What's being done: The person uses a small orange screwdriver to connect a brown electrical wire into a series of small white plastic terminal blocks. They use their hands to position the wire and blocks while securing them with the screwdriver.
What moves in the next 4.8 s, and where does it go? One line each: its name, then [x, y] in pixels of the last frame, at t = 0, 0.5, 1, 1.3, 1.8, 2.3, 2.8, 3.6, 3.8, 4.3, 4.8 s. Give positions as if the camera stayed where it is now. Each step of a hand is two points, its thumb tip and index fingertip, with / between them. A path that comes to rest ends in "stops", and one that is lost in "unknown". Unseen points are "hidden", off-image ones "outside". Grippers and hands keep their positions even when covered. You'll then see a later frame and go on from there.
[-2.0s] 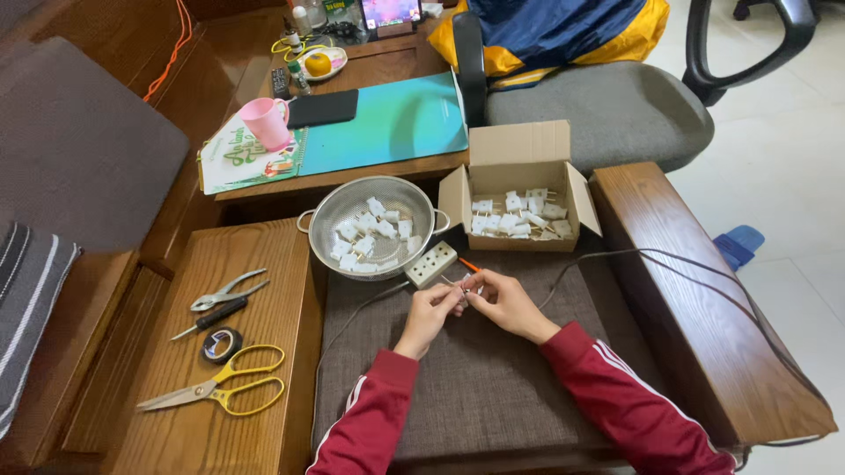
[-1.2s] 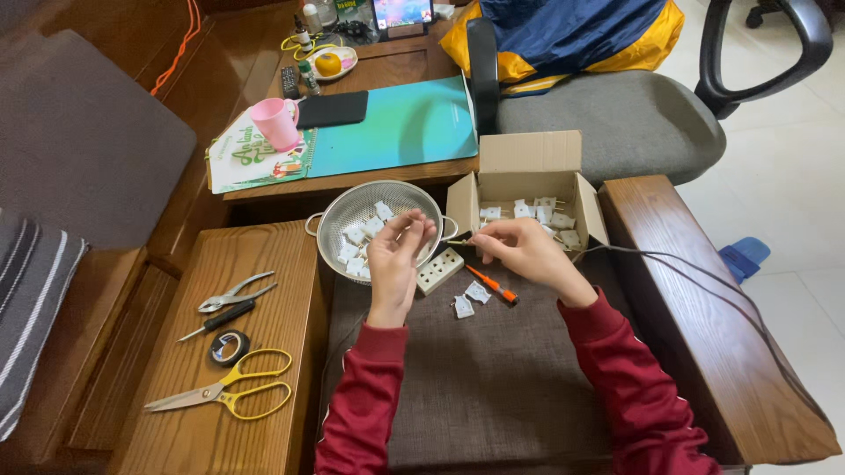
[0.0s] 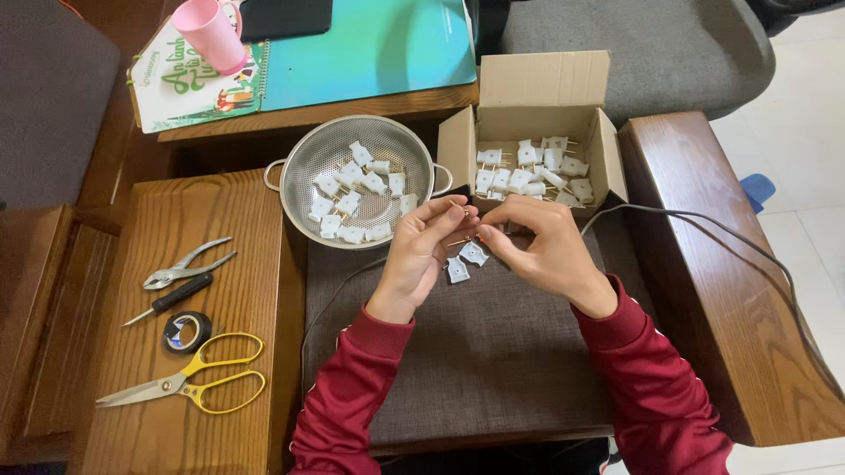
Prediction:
small orange screwdriver: [482, 237] [482, 237] [482, 237] [482, 237] [482, 237] [482, 237] [482, 237] [482, 237] [482, 237] [482, 237] [521, 290]
brown electrical wire: [654, 210] [654, 209] [651, 209] [651, 209] [653, 210] [652, 211] [653, 216] [659, 218] [658, 225] [657, 242] [654, 239]
small brass plug pin: [462, 208] [463, 208] [460, 210] [462, 212] [463, 210] [458, 203] [457, 201] [443, 195] [430, 189] [413, 182] [412, 179]
left hand: [459, 211]/[464, 197] [463, 214]/[467, 200] [467, 215]/[464, 200] [471, 219]/[466, 203] [468, 213]/[468, 201] [456, 203]/[465, 197] [451, 202]/[460, 196] [443, 197]/[448, 191] [431, 194]/[435, 185] [417, 190]/[419, 176] [416, 186]/[417, 172]
right hand: [482, 228]/[475, 227] [481, 229]/[476, 230] [480, 228]/[475, 221] [479, 225]/[478, 219] [477, 217]/[477, 217] [469, 224]/[477, 217] [478, 218]/[483, 209] [579, 287]/[589, 258] [575, 296]/[584, 267] [519, 307]/[516, 267] [541, 311]/[545, 297]

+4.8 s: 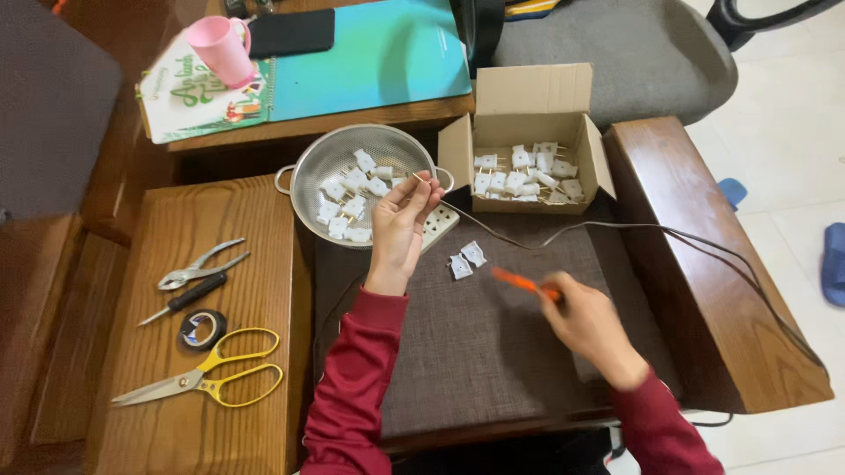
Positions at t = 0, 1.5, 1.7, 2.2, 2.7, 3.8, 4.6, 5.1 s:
small orange screwdriver: [523, 282] [512, 186] [509, 189] [509, 190] [509, 190] [516, 190] stops
small brass plug pin: [421, 178] [453, 194] [456, 197] stops
left hand: [426, 184]/[425, 172] [449, 197]/[447, 177] [455, 200]/[453, 180] [453, 198]/[451, 181] [452, 198]/[450, 180] [454, 202]/[452, 186] stops
right hand: [542, 302]/[545, 289] [522, 191]/[529, 188] [520, 195]/[523, 194] [521, 194]/[525, 192] [522, 195]/[526, 192] [524, 196]/[531, 180] [522, 191]/[532, 193] [532, 189]/[539, 169]

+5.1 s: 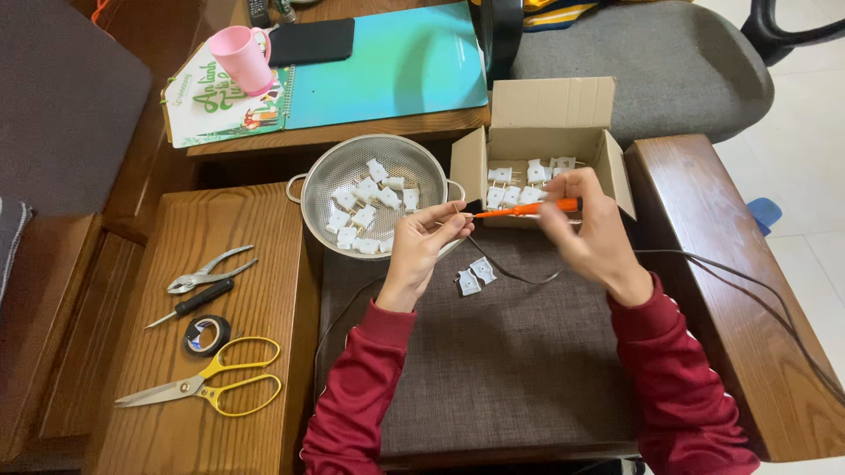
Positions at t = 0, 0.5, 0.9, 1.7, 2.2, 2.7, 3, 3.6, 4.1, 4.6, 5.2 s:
small orange screwdriver: [527, 208] [525, 213] [523, 209] [523, 214] [525, 210] [521, 214] [520, 215] [522, 216] [508, 212] [501, 220] [501, 222]
small brass plug pin: [467, 215] [466, 214] [467, 215] [461, 214] [464, 214] [459, 210] [459, 211] [464, 216] [447, 202] stops
left hand: [464, 218]/[463, 202] [463, 216]/[462, 201] [463, 218]/[462, 201] [460, 217]/[459, 200] [460, 217]/[460, 200] [457, 215]/[460, 199] [455, 214]/[460, 199] [461, 218]/[462, 202] [447, 208]/[449, 192] stops
right hand: [544, 208]/[553, 188] [530, 209]/[545, 204] [537, 205]/[545, 201] [527, 217]/[531, 203] [528, 208]/[533, 194] [528, 214]/[529, 204] [525, 218]/[525, 209] [523, 215]/[523, 208] [512, 217]/[509, 206] [508, 227]/[502, 214] [504, 230]/[498, 216]

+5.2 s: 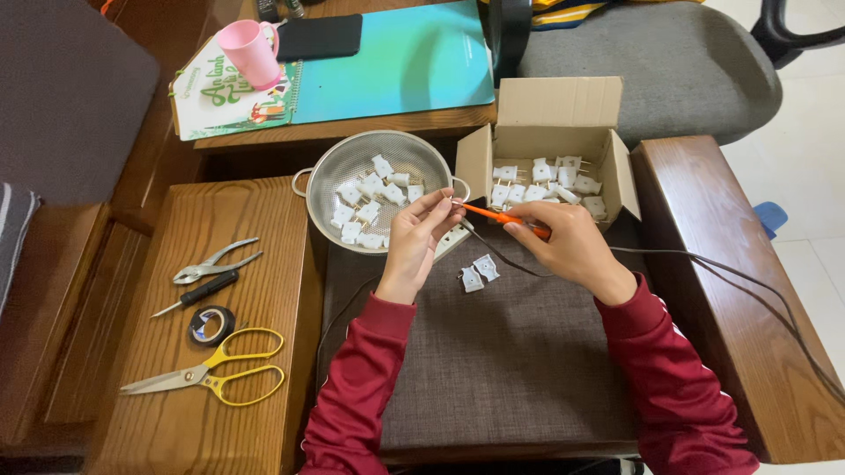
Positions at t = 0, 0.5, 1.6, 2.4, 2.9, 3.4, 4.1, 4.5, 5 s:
small orange screwdriver: [506, 219] [499, 223] [498, 215] [488, 210] [491, 210] [487, 210] [486, 212] [489, 218] [488, 271]
brown electrical wire: [656, 251] [653, 251] [657, 253] [627, 249] [614, 267] [612, 267] [611, 268] [617, 272] [625, 274]
small brass plug pin: [453, 201] [451, 201] [451, 197] [448, 197] [438, 194] [436, 194] [434, 195] [430, 213] hidden
left hand: [448, 201]/[451, 189] [447, 201]/[450, 188] [448, 201]/[446, 185] [436, 199]/[433, 185] [438, 202]/[440, 187] [435, 202]/[439, 187] [434, 203]/[437, 189] [442, 229]/[445, 201] [437, 294]/[448, 281]
right hand: [509, 227]/[503, 213] [507, 234]/[502, 220] [511, 229]/[503, 216] [505, 227]/[497, 211] [506, 225]/[505, 219] [505, 227]/[504, 222] [505, 230]/[504, 225] [502, 234]/[502, 231] [498, 280]/[496, 278]

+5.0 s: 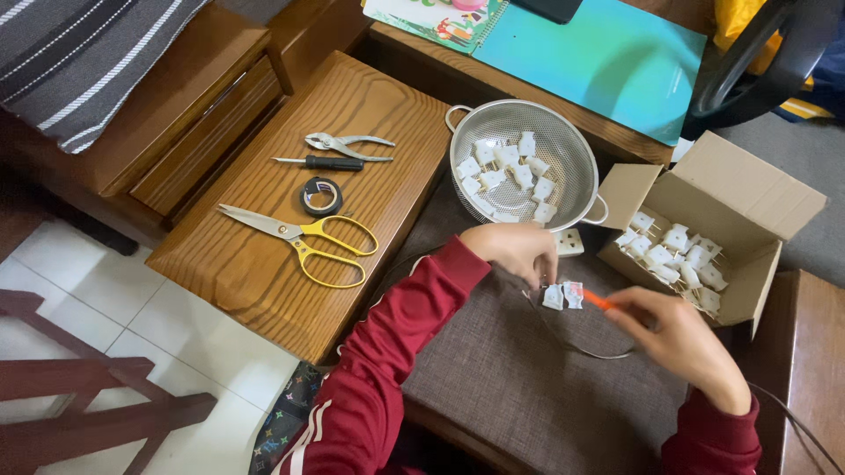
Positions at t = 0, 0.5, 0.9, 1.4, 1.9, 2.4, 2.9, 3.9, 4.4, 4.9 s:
small orange screwdriver: [601, 302] [557, 333] stops
brown electrical wire: [758, 388] [740, 376] stops
left hand: [534, 292]/[549, 287] [543, 293]/[554, 286] [554, 289]/[557, 286] stops
right hand: [608, 316]/[603, 312] [565, 341]/[565, 335] stops

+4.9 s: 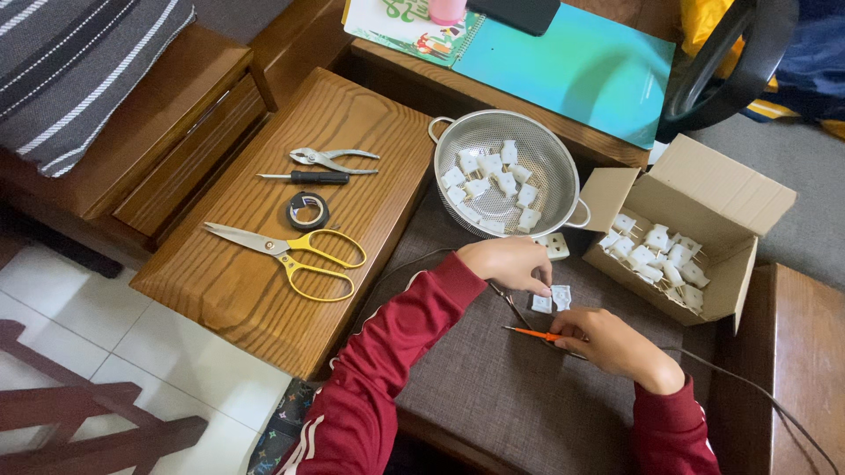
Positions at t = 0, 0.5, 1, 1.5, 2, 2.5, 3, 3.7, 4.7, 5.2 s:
small orange screwdriver: [547, 336] [548, 336] [552, 345] [537, 354] [516, 340] [527, 346] stops
brown electrical wire: [723, 371] [723, 371] [723, 371] [718, 360] [746, 367] [761, 370] stops
left hand: [547, 293]/[547, 292] [515, 304]/[527, 294] [515, 294]/[520, 293] [528, 295]/[529, 297] [579, 269]/[587, 263] [613, 263]/[622, 241] [617, 255]/[623, 227] [626, 262]/[632, 240] [550, 291]/[546, 283] [549, 318]/[559, 304]
right hand: [554, 343]/[554, 338] [555, 342]/[556, 339] [558, 352]/[557, 351] [538, 365]/[544, 359] [520, 338]/[527, 337] [595, 275]/[616, 257] [602, 271]/[622, 259] [635, 261]/[635, 251] [663, 256]/[654, 247] [648, 259]/[653, 237]

